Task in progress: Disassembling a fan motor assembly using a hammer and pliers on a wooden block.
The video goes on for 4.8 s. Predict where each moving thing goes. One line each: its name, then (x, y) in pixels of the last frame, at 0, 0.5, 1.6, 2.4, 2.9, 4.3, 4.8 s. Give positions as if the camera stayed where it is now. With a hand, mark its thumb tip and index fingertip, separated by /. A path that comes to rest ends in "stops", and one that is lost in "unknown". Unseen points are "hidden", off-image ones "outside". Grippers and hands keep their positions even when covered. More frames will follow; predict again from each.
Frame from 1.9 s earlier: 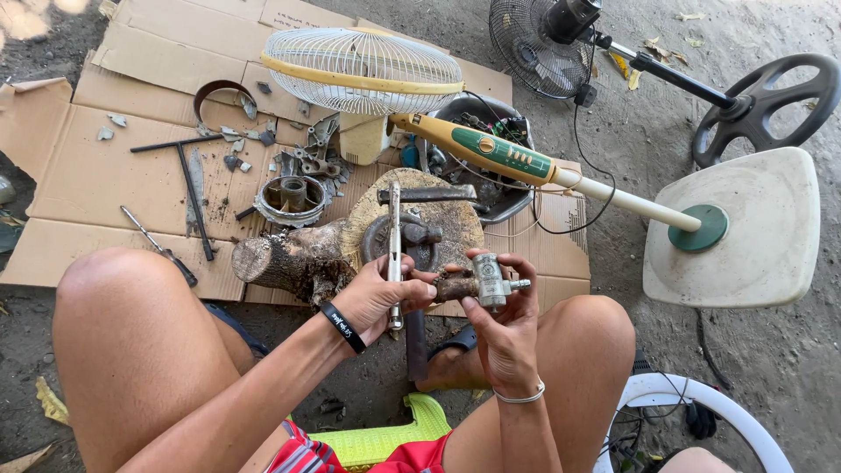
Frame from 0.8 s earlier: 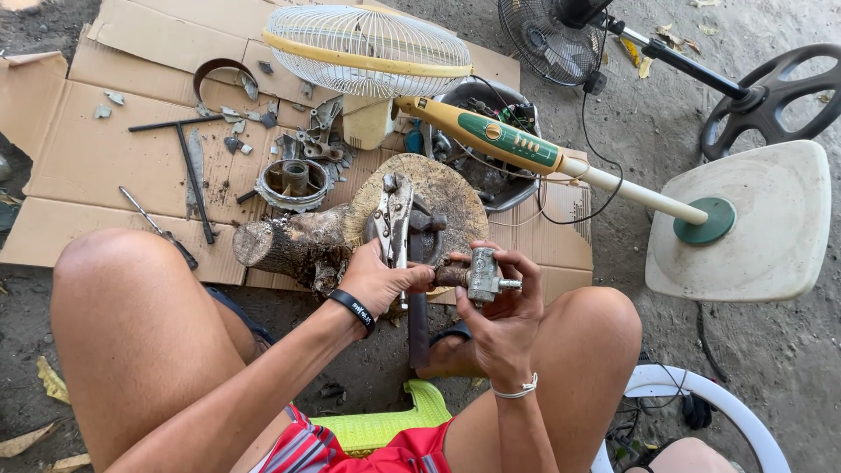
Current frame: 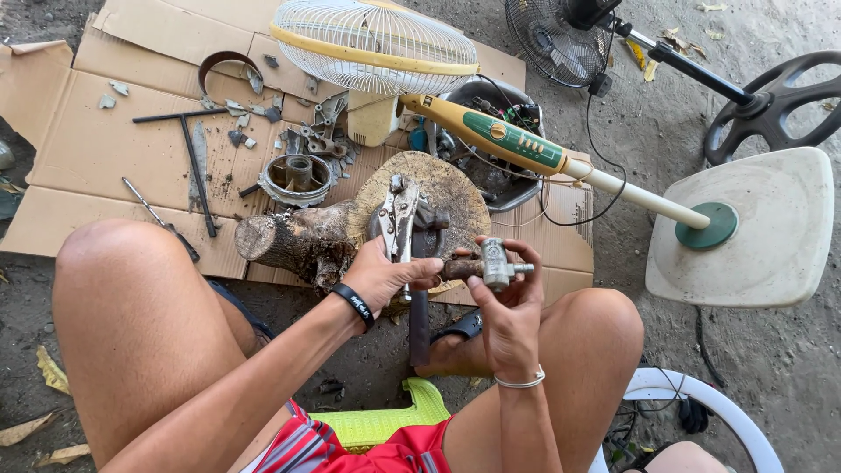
locking pliers with clamped chisel: (399, 227) (409, 219) (393, 212) (392, 191) (386, 187) (380, 191) (383, 194)
metal valve fitting with rusty pipe: (486, 267) (437, 284) (441, 259) (439, 257) (438, 253) (430, 246) (432, 248)
left hand: (439, 266)/(416, 254) (443, 254)/(428, 239) (435, 262)/(416, 216) (428, 261)/(411, 215) (429, 259)/(408, 215) stops
right hand: (469, 280)/(507, 244) (459, 291)/(437, 264) (486, 263)/(472, 268) (454, 294)/(467, 284) (458, 286)/(470, 277) (455, 276)/(462, 267) (456, 277)/(462, 267)

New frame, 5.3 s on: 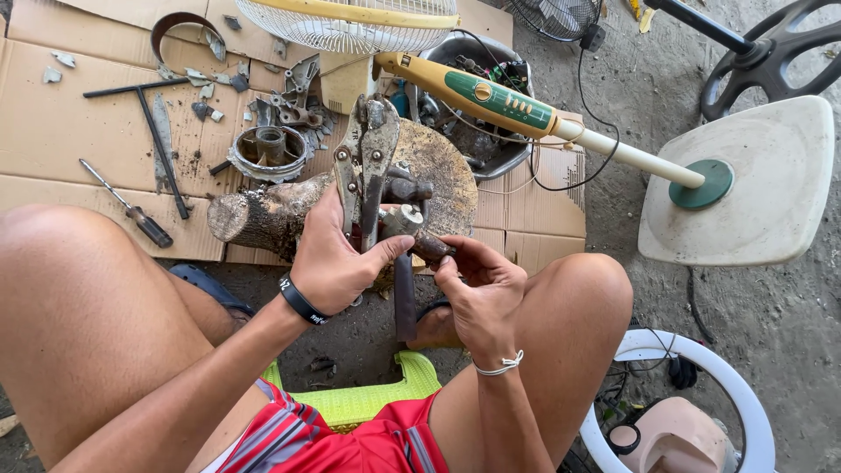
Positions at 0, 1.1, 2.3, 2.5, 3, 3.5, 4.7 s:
locking pliers with clamped chisel: (367, 168) (290, 134) (366, 195) (358, 199) (364, 199) (380, 203) (385, 203)
metal valve fitting with rusty pipe: (415, 233) (369, 204) (358, 183) stops
ball-peen hammer: (405, 269) hidden (411, 236) (426, 257) (419, 262) (417, 259) (511, 255)
left hand: (411, 239)/(386, 195) (324, 203)/(321, 178) (340, 244)/(342, 231) (327, 246)/(342, 227) (316, 221)/(334, 190) (340, 228)/(340, 204) (349, 221)/(341, 203)
right hand: (442, 262)/(442, 238) (378, 227)/(387, 232) (402, 253)/(409, 250) (407, 255)/(411, 261) (401, 260)/(404, 268) (401, 257)/(403, 267) (496, 240)/(471, 278)

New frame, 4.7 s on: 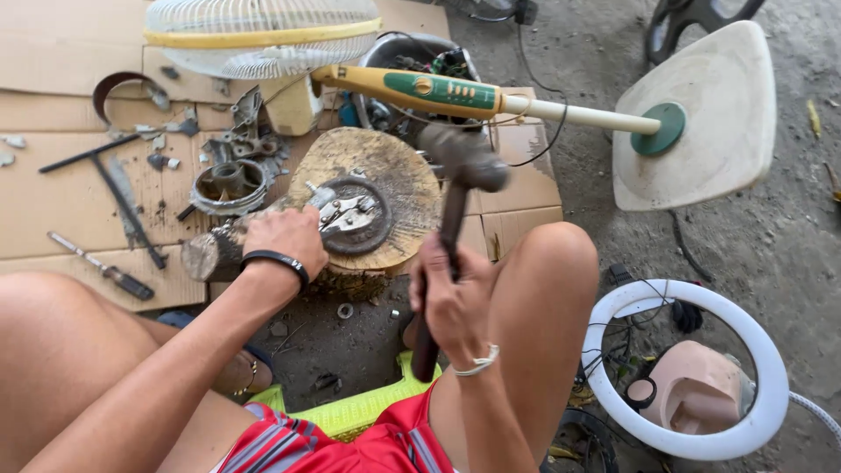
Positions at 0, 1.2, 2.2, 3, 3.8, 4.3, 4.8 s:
locking pliers with clamped chisel: (342, 217) (324, 224) (314, 211) (329, 214) stops
ball-peen hammer: (448, 243) (404, 286) (410, 266) (408, 262) (399, 246) (417, 271) (593, 169)
left hand: (309, 241)/(300, 225) (302, 240)/(291, 234) (289, 233)/(276, 231) (295, 239)/(288, 230) (286, 239)/(285, 237) (286, 236)/(287, 238) (296, 239)/(277, 247)
right hand: (429, 231)/(414, 272) (386, 271)/(392, 311) (394, 260)/(398, 287) (380, 269)/(388, 279) (381, 273)/(398, 280) (388, 285)/(398, 302) (449, 188)/(471, 207)

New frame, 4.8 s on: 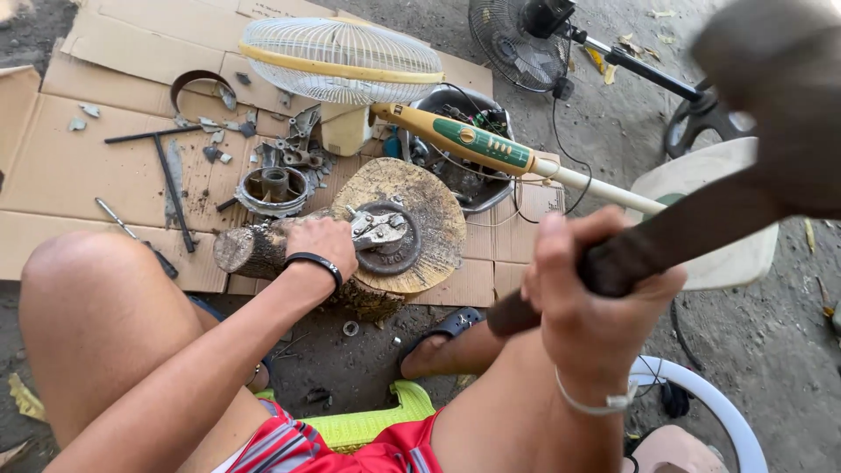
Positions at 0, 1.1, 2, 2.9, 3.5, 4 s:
ball-peen hammer: (670, 236) (438, 297) (610, 234) (442, 304) (449, 302) (551, 252)
left hand: (344, 247)/(325, 252) (337, 255)/(337, 247) (340, 250)/(328, 254) (344, 251)/(342, 243) stops
right hand: (538, 229)/(556, 249) (411, 303)/(419, 307) (506, 249)/(510, 283) (418, 299)/(425, 309) (425, 299)/(430, 311) (484, 241)/(485, 258)

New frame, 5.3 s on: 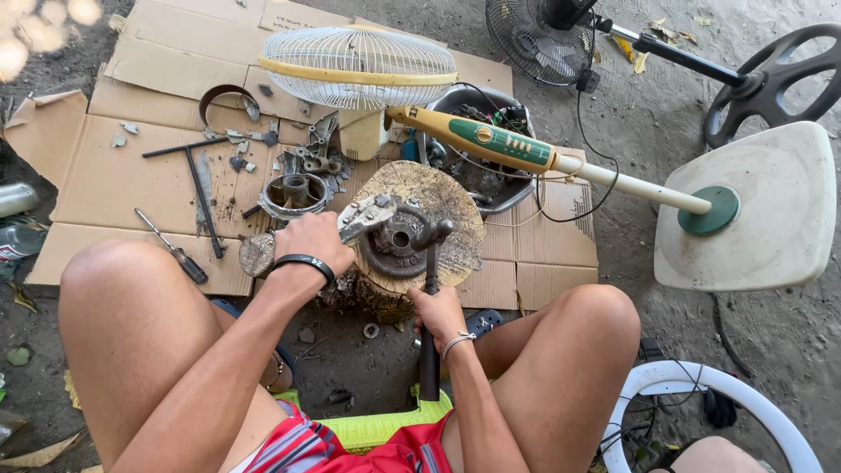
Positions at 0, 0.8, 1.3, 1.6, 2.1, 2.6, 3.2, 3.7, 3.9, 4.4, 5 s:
locking pliers with clamped chisel: (364, 218) (369, 204) (368, 202) (376, 212) (401, 226) (374, 217) (372, 217) (375, 200) (374, 206) (380, 221) (352, 182)
ball-peen hammer: (431, 296) (425, 281) (428, 281) (432, 280) (433, 280) (434, 280) (425, 267) (433, 276) (434, 271) (431, 278) (434, 248)
left hand: (336, 242)/(328, 233) (345, 236)/(340, 228) (345, 235)/(339, 227) (353, 243)/(349, 235) (372, 258)/(370, 245) (361, 255)/(356, 247) (362, 252)/(360, 251) (358, 238)/(351, 226) (362, 243)/(353, 229) (357, 251)/(352, 235) (336, 233)/(338, 218)
right hand: (411, 294)/(416, 304) (405, 286)/(412, 295) (410, 287)/(416, 297) (415, 283)/(419, 296) (414, 280)/(419, 289) (416, 285)/(421, 289) (403, 272)/(413, 275) (415, 278)/(418, 285) (418, 274)/(420, 281) (413, 279)/(416, 286) (415, 254)/(427, 255)

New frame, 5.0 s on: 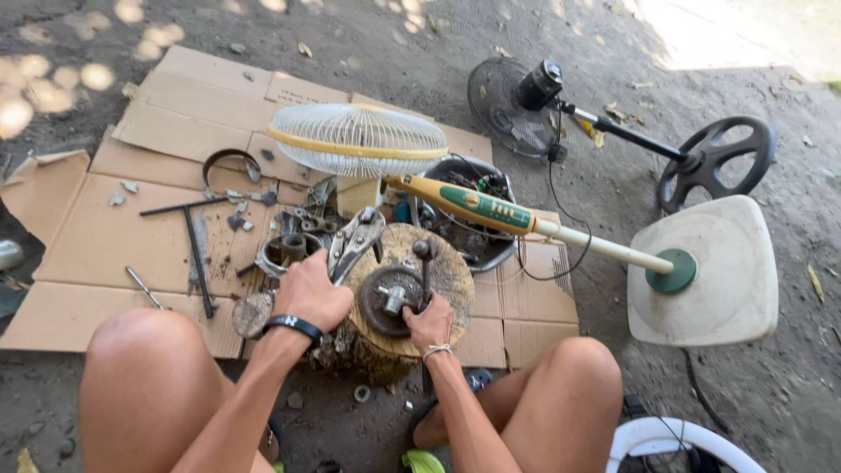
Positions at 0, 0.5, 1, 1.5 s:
metal valve fitting with rusty pipe: (396, 301) (409, 302) (484, 234) hidden
ball-peen hammer: (426, 305) (426, 316) (507, 268) (509, 303)
right hand: (407, 310)/(418, 311) (409, 329)/(421, 313) (486, 253)/(494, 267) (508, 284)/(503, 288)

